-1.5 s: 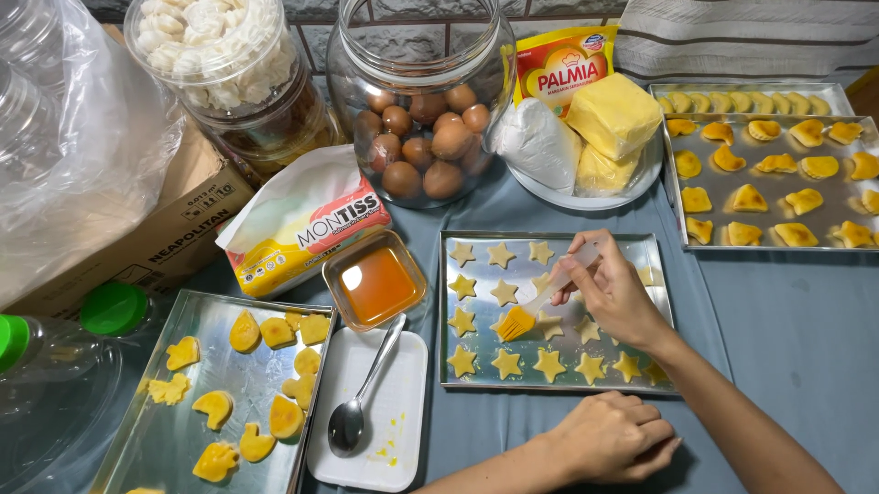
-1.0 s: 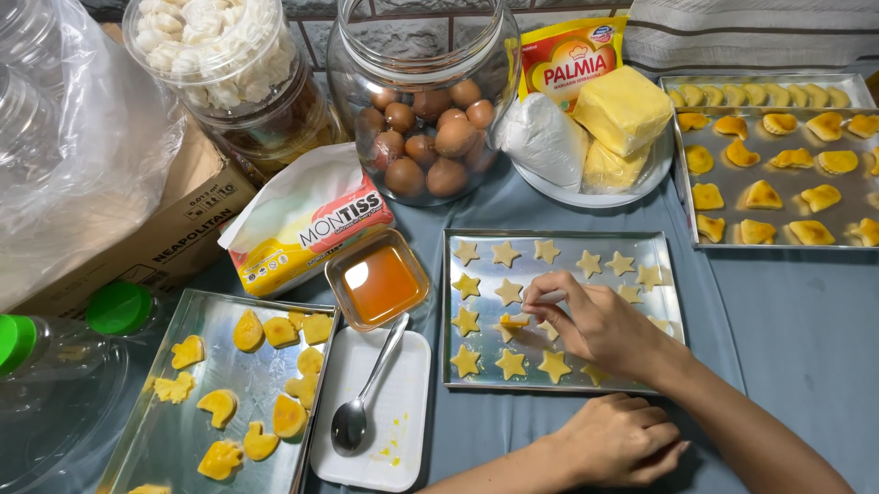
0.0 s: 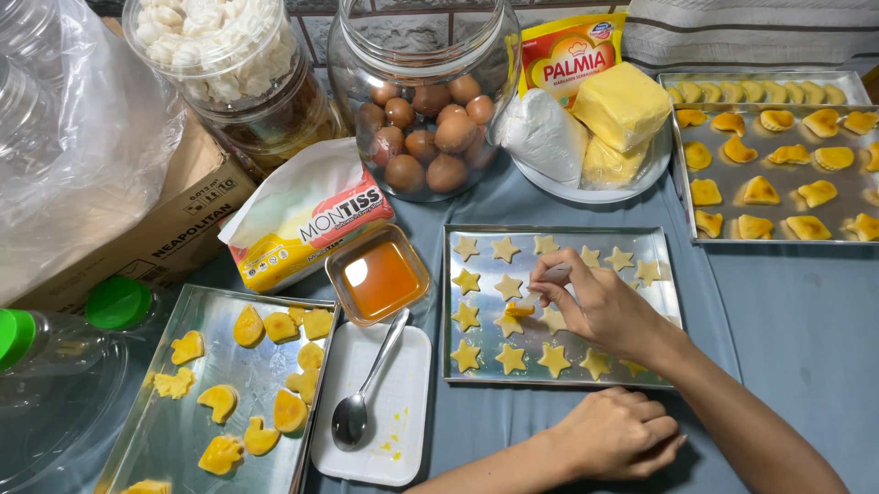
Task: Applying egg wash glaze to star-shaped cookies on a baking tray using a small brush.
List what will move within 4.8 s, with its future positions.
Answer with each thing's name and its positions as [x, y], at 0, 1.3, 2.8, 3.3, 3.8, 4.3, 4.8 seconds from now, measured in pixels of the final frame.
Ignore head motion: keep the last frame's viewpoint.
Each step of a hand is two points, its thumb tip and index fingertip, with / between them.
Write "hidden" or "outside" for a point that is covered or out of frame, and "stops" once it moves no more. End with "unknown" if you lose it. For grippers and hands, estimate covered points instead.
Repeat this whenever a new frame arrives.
small pastry brush with yellow bristles and clear handle: [538, 291] [548, 284] [536, 317] [536, 310] [534, 309] [551, 283] [540, 287]
right hand: [540, 294]/[543, 276] [555, 279]/[556, 268] [540, 326]/[537, 310] [540, 319]/[539, 301] [538, 317]/[536, 298] [558, 267]/[564, 260] [547, 272]/[553, 265]

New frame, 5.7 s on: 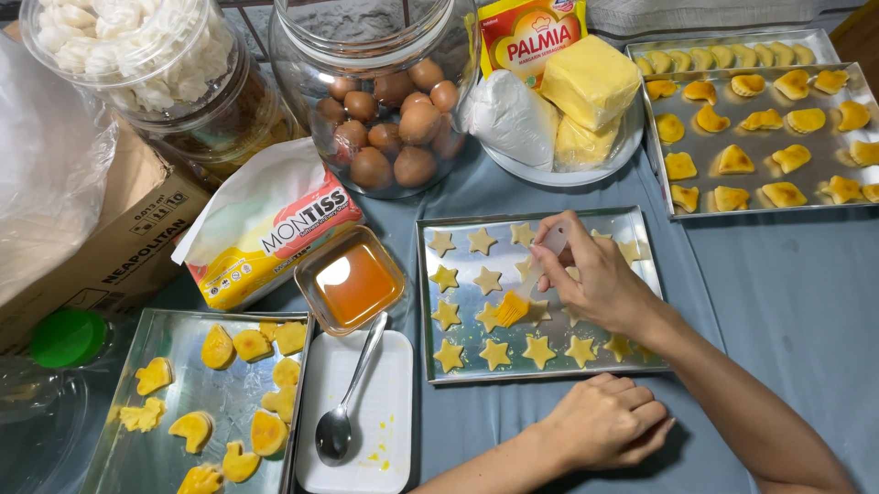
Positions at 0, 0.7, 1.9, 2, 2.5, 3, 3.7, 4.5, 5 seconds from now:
small pastry brush with yellow bristles and clear handle: [533, 276] [533, 280] [423, 285] [428, 284] [452, 283] [484, 255] [543, 270] [587, 255] [574, 263]
left hand: [671, 420]/[643, 420] [672, 422]/[646, 421] [674, 423]/[660, 414] [672, 424]/[657, 414] [675, 421]/[649, 420] stops
right hand: [535, 255]/[540, 246] [533, 255]/[538, 248] [441, 294]/[444, 286] [449, 296]/[458, 284] [466, 294]/[481, 283] [511, 243]/[525, 239] [560, 235]/[567, 230] [604, 213]/[609, 217] [598, 223]/[604, 221]

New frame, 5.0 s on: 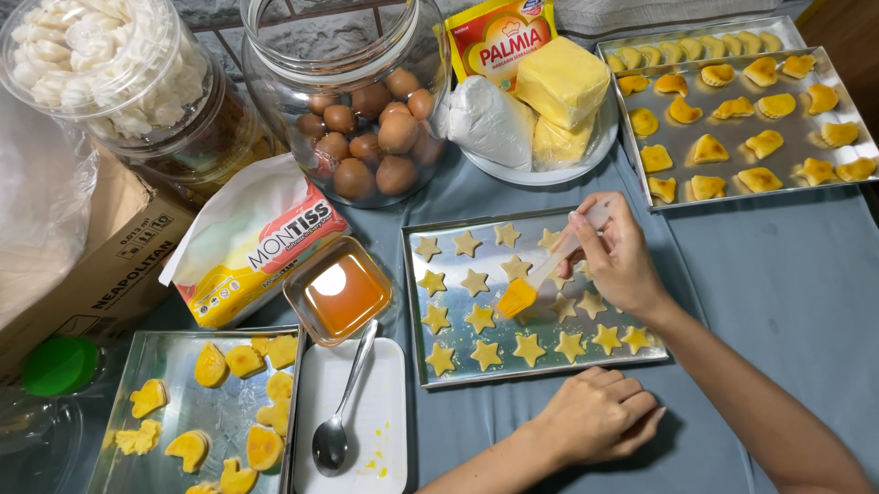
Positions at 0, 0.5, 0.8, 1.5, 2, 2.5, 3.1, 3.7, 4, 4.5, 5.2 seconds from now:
small pastry brush with yellow bristles and clear handle: [554, 261] [546, 265] [566, 260] [560, 263] [557, 261] [555, 262] [563, 257] [570, 252] [568, 250] [565, 260] [574, 254]
right hand: [573, 219]/[580, 218] [561, 230]/[567, 228] [576, 220]/[584, 219] [573, 223]/[579, 222] [570, 227]/[575, 223] [567, 228]/[574, 224] [577, 220]/[584, 216] [588, 214]/[596, 210] stops

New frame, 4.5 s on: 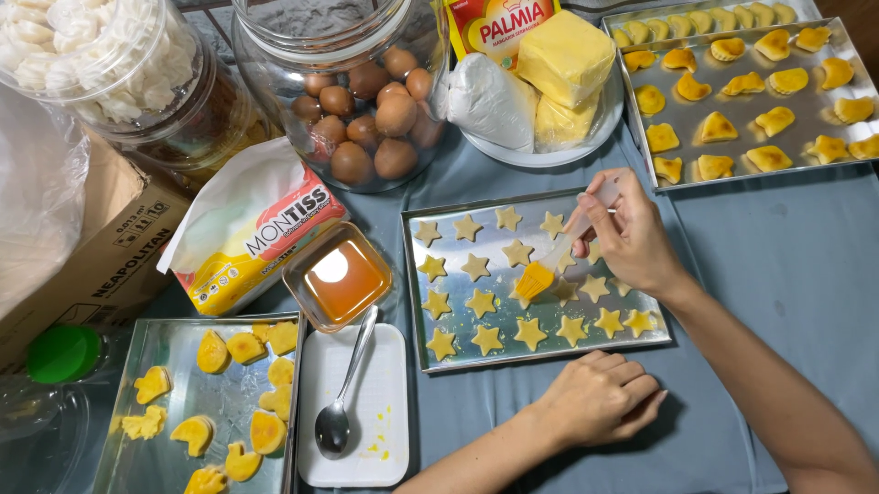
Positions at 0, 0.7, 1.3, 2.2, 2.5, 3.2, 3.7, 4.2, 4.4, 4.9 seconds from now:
small pastry brush with yellow bristles and clear handle: [567, 242] [577, 235] [561, 252] [568, 242] [568, 244] [558, 264] [552, 275] [546, 279] [551, 274] [556, 264]
right hand: [582, 199]/[590, 197] [587, 196]/[594, 193] [569, 212]/[575, 208] [577, 208]/[585, 204] [582, 216]/[588, 213] [560, 257]/[567, 246] [553, 270]/[560, 257] [552, 275]/[551, 265] [556, 268]/[561, 256] [560, 256]/[566, 245]

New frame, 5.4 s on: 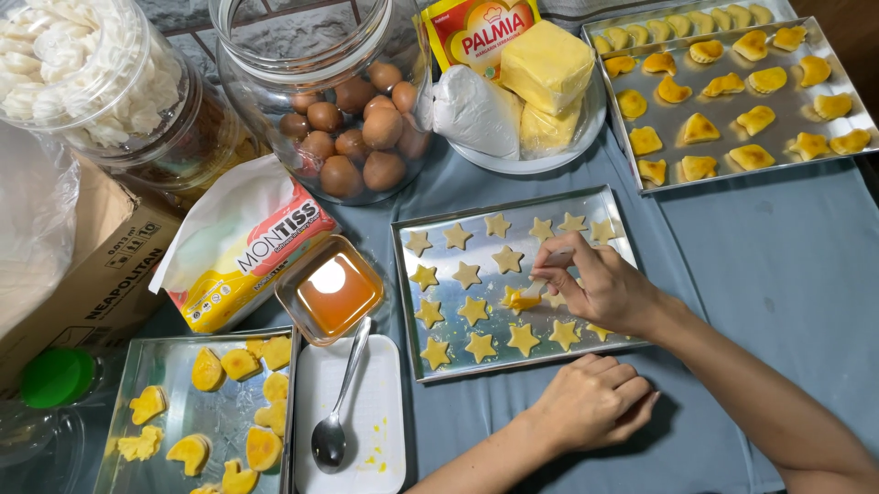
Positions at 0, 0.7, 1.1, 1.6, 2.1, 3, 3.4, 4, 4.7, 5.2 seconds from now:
small pastry brush with yellow bristles and clear handle: [541, 281] [545, 275] [547, 269] [552, 258] [546, 255] [550, 261] [550, 262] [422, 252] [411, 285] [422, 281]
left hand: [654, 395]/[628, 397] [654, 395]/[629, 398] [654, 396]/[629, 396] [655, 394]/[630, 396] [656, 394]/[631, 395] [656, 394]/[630, 395] [656, 394]/[630, 395] [659, 392]/[640, 391] stops
right hand: [548, 275]/[546, 262] [551, 270]/[549, 256] [548, 263]/[552, 250] [557, 246]/[561, 237] [554, 233]/[559, 229] [556, 234]/[563, 231] [555, 235]/[560, 233] [442, 248]/[450, 239] [422, 297]/[438, 284] [434, 289]/[448, 280]

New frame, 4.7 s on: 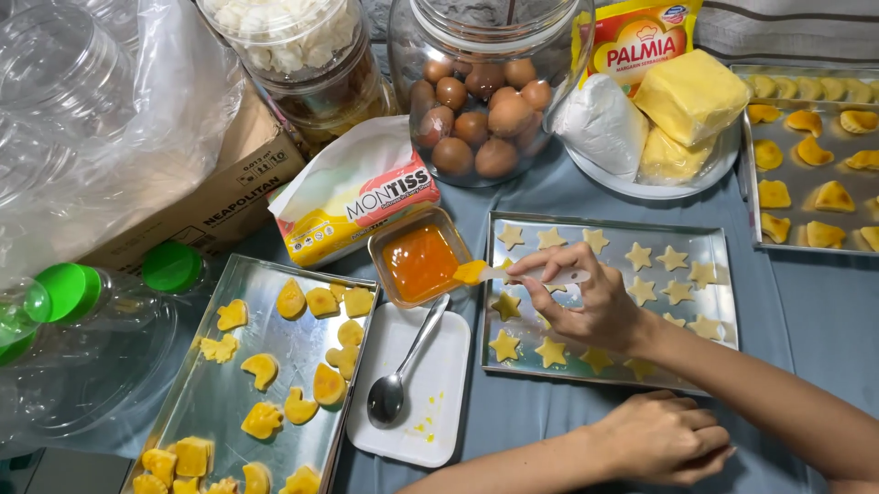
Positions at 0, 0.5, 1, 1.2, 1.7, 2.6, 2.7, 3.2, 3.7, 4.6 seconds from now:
small pastry brush with yellow bristles and clear handle: [521, 274] [530, 274] [538, 272] [580, 257] [756, 274] [735, 291] [719, 295] [745, 295] [730, 298] [726, 295]
right hand: [526, 289]/[550, 280] [540, 285]/[558, 279] [553, 289]/[564, 283] [611, 264]/[620, 254] [815, 245]/[795, 254] [779, 265]/[767, 266] [755, 269]/[750, 264] [783, 270]/[778, 269] [769, 275]/[762, 270] [763, 275]/[756, 272]

